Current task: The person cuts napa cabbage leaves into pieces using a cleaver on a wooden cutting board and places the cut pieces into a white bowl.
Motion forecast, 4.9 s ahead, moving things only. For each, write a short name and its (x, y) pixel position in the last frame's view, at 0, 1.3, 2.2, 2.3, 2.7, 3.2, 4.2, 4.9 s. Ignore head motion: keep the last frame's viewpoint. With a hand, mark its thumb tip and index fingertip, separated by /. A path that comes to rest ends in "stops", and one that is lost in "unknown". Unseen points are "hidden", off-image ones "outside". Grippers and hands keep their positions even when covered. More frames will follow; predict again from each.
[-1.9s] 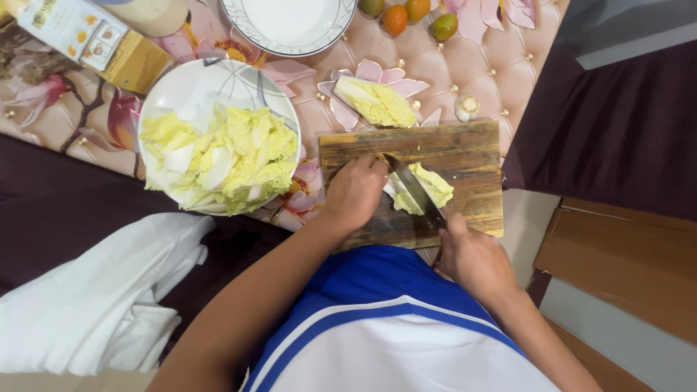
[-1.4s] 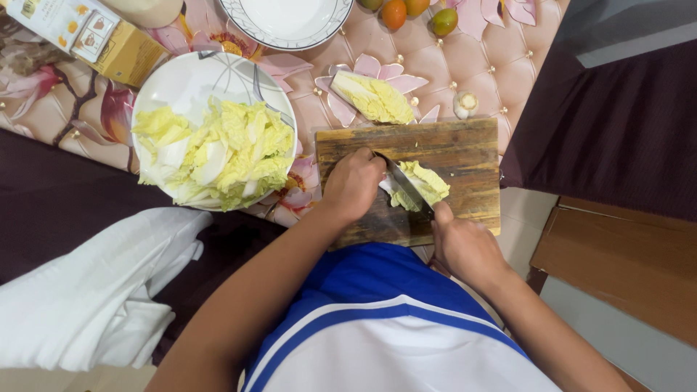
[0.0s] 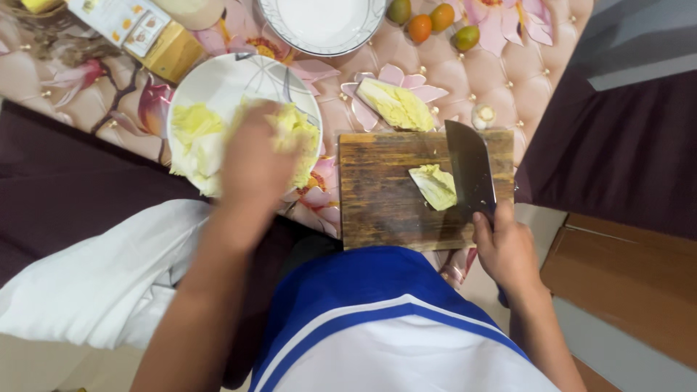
cleaver with blue handle: (473, 176) (467, 187) (499, 186) (484, 180) (457, 171) (476, 176) (488, 181) (490, 192)
napa cabbage leaf: (435, 186) (432, 201) (410, 140) (341, 121) hidden hidden hidden hidden
napa cabbage leaf: (396, 106) (396, 106) (396, 106) (396, 106) (396, 106) (396, 106) (416, 123) (414, 155)
left hand: (303, 138)/(276, 107) (424, 187)/(417, 180) (386, 135)/(376, 122) (318, 126)/(307, 117) (224, 169)/(196, 174) (369, 132)/(352, 113) (399, 142)/(399, 116) (412, 176)/(403, 174)
right hand: (477, 217)/(492, 217) (489, 226)/(494, 204) (510, 227)/(517, 220) (499, 223)/(509, 207) (478, 209)/(488, 198) (492, 217)/(509, 216) (500, 222)/(512, 217) (501, 234)/(510, 220)

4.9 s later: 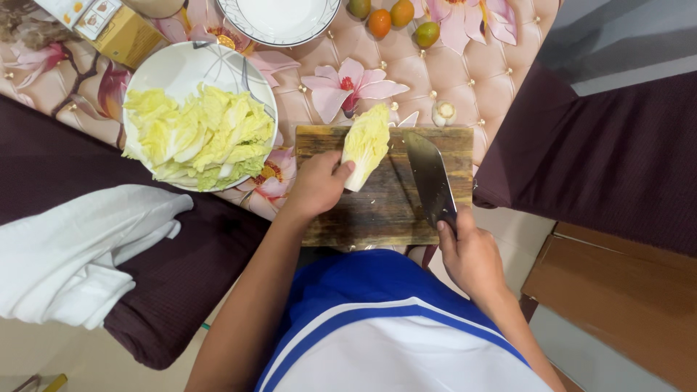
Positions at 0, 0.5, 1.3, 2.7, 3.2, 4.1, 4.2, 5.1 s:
cleaver with blue handle: (432, 183) (428, 186) (437, 184) (383, 184) (418, 185) (402, 181) (401, 179) (414, 174)
napa cabbage leaf: (366, 146) (343, 105) (338, 88) stops
left hand: (356, 165)/(350, 164) (325, 124)/(314, 109) (312, 112)/(319, 116) (357, 170)/(345, 167) (356, 182)/(343, 176) (375, 164)/(368, 156) (376, 165)/(365, 157) (374, 172)/(366, 165)
right hand: (441, 225)/(452, 212) (441, 228)/(451, 219) (446, 226)/(454, 214) (418, 224)/(413, 209) (437, 226)/(448, 215) (426, 221)/(434, 221) (424, 219)/(433, 218) (435, 215)/(448, 209)

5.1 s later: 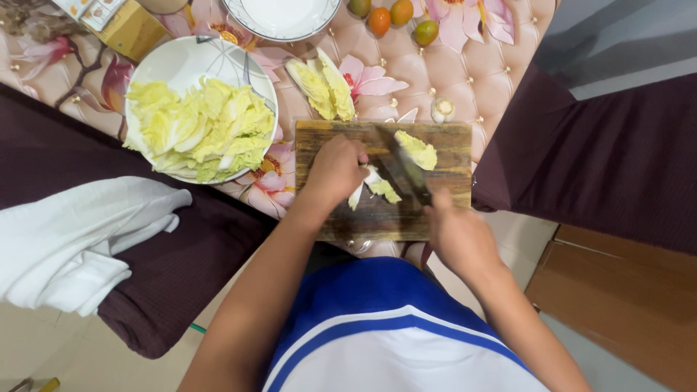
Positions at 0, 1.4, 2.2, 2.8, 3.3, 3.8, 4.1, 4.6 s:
cleaver with blue handle: (408, 170) (421, 169) (404, 189) (393, 212) (322, 188) (353, 176) (360, 182) (379, 174)
napa cabbage leaf: (381, 185) (410, 167) (377, 190) (373, 204) (260, 152) hidden hidden hidden
left hand: (370, 170)/(362, 163) (389, 169)/(394, 162) (351, 203)/(374, 177) (352, 210)/(367, 183) (253, 176)/(234, 137) (186, 154)/(136, 128) (171, 138)/(147, 103) (203, 118)/(192, 83)
right hand: (429, 210)/(442, 204) (435, 207)/(446, 187) (427, 229)/(437, 227) (406, 238)/(400, 229) (342, 214)/(335, 199) (367, 204)/(364, 196) (374, 211)/(371, 203) (388, 202)/(385, 193)

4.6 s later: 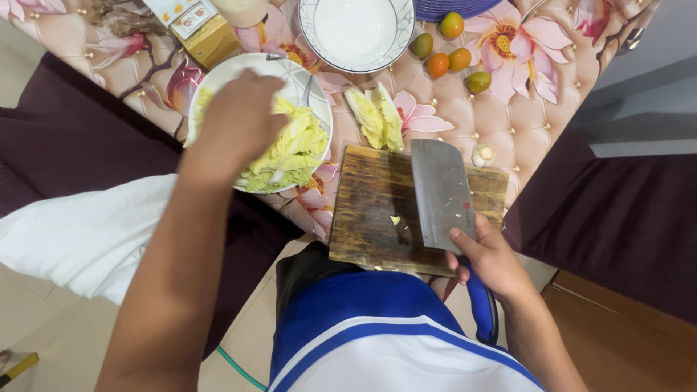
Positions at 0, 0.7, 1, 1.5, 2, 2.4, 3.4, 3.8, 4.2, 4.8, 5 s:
cleaver with blue handle: (443, 200) (480, 219) (478, 218) (475, 222) (488, 228) (487, 242) (473, 234) (479, 229) stops
napa cabbage leaf: (388, 117) (388, 117) (395, 133) (398, 122) (408, 146) (387, 148) stops
napa cabbage leaf: (365, 118) (365, 118) (379, 134) (382, 135) (414, 178) (407, 186) (407, 186) (407, 186) (400, 183) (406, 186) (400, 188)
tiny cabbage scrap: (395, 220) (395, 220) (395, 220) (395, 220) (395, 220) (359, 199) (255, 137) hidden hidden hidden hidden
left hand: (285, 122)/(281, 86) (365, 115)/(390, 102) (360, 119)/(379, 106) (362, 127)/(376, 100) (406, 181)/(388, 155) (424, 219)/(414, 184) (266, 125)/(262, 116) (346, 174)/(340, 164) (386, 205)/(387, 184) (390, 200)/(398, 179) (393, 207)/(391, 173)
right hand: (450, 229)/(445, 219) (481, 248)/(477, 238) (479, 247)/(474, 232) (478, 250)/(473, 241) (488, 254)/(483, 246) (491, 271)/(486, 259) (476, 264)/(472, 253) stops

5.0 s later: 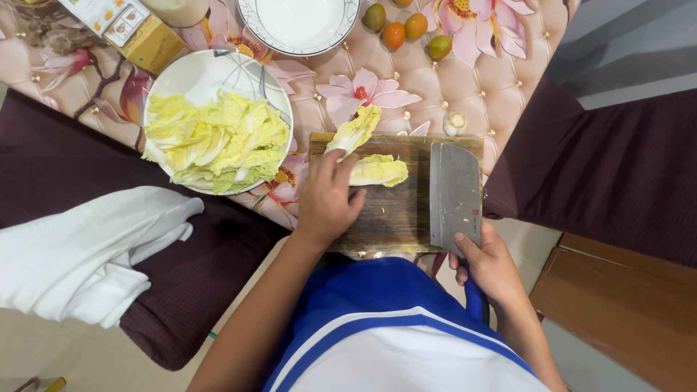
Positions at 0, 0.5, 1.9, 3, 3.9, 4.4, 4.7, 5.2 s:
cleaver with blue handle: (455, 203) (441, 201) (379, 227) (365, 225) (392, 227) (414, 221) (413, 222) (426, 204)
napa cabbage leaf: (355, 131) (358, 135) (364, 219) (360, 221) (328, 225) (378, 223) (384, 227) (219, 150)
left hand: (362, 191)/(353, 157) (340, 160)/(332, 138) (335, 218)/(324, 212) (329, 228)/(323, 220) (306, 231)/(305, 224) (368, 216)/(360, 207) (374, 216)/(372, 207) (217, 152)/(201, 146)
right hand: (457, 234)/(452, 222) (446, 237)/(443, 221) (409, 260)/(412, 243) (398, 254)/(396, 238) (421, 262)/(427, 249) (436, 261)/(443, 246) (432, 262)/(442, 250) (440, 247)/(448, 237)

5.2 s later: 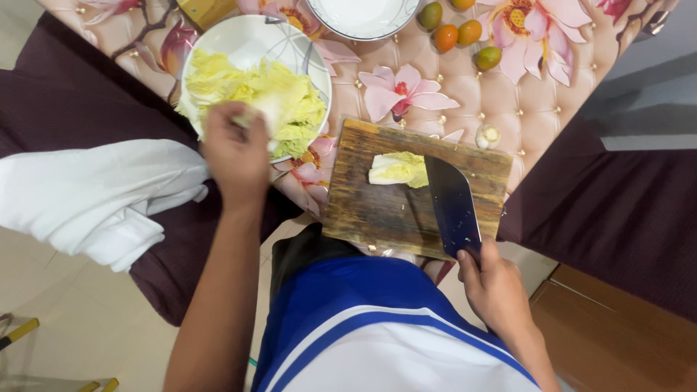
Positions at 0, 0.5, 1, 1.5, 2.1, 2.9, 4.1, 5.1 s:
cleaver with blue handle: (454, 210) (434, 209) (446, 207) (460, 214) (449, 209) (412, 205) (418, 202) (483, 207)
napa cabbage leaf: (267, 114) (251, 104) stops
napa cabbage leaf: (399, 170) (399, 170) (399, 170) (403, 169) (405, 195) (410, 194) (411, 190) (417, 189)
left hand: (263, 116)/(249, 107) (241, 103)/(228, 97) (296, 124)/(282, 106) (383, 180)/(395, 148) (393, 206)/(398, 183) (383, 200)/(391, 188) (382, 198)/(391, 189) (393, 204)/(430, 169)
right hand: (461, 255)/(471, 247) (444, 252)/(458, 247) (452, 251)/(464, 241) (463, 257)/(474, 242) (454, 253)/(466, 242) (446, 243)/(449, 239) (440, 234)/(448, 228) (482, 247)/(489, 233)

